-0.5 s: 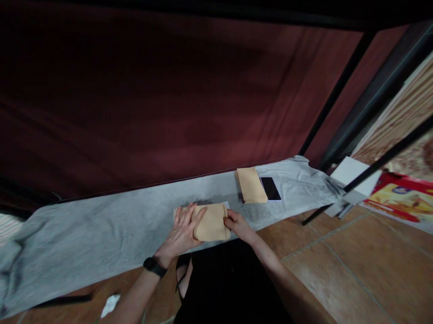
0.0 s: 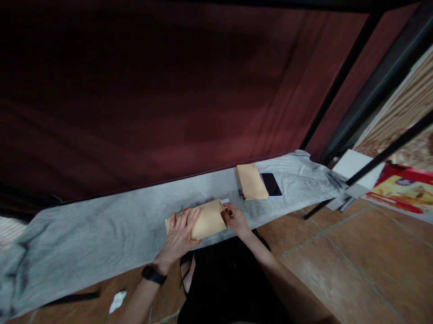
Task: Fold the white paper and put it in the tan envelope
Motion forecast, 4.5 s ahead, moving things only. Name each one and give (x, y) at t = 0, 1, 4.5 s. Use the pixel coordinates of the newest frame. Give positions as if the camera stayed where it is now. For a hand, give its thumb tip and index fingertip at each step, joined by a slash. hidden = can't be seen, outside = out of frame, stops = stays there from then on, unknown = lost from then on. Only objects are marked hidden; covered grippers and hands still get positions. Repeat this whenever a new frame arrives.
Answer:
tan envelope: (197, 222) (196, 228) (200, 214)

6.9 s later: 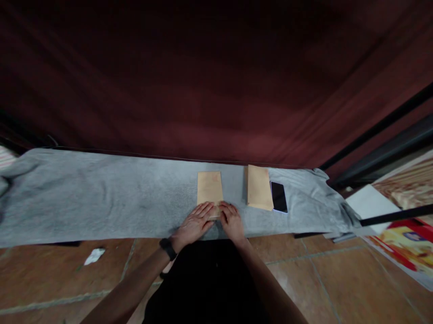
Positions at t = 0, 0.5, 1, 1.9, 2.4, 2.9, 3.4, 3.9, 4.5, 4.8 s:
left hand: (212, 222)/(216, 209) (206, 219)/(211, 215) (207, 215)/(210, 212) (213, 232)/(212, 216) (216, 234)/(214, 215) (208, 230)/(213, 215) (210, 210)/(212, 198) (217, 191)/(214, 180) (209, 216)/(210, 202) (213, 229)/(210, 210)
right hand: (222, 214)/(217, 207) (219, 218)/(217, 211) (211, 228)/(208, 217) (208, 198)/(206, 188) (209, 186)/(212, 177) (208, 211)/(211, 198) (208, 217)/(209, 202) (208, 215)/(209, 203) (210, 215)/(212, 202) (212, 218)/(210, 206)

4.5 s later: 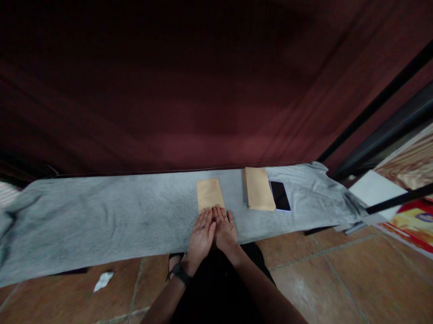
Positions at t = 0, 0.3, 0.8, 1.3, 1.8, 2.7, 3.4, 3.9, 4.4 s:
left hand: (211, 225)/(211, 211) (218, 237)/(212, 219) (214, 241)/(209, 221) (211, 238)/(205, 220) (220, 236)/(218, 220) (229, 220)/(225, 205) (225, 193)/(221, 184) (224, 209)/(222, 199) (215, 236)/(212, 219)
right hand: (213, 224)/(213, 210) (215, 226)/(212, 215) (219, 235)/(217, 222) (224, 233)/(222, 221) (222, 229)/(217, 218) (223, 229)/(221, 215) stops

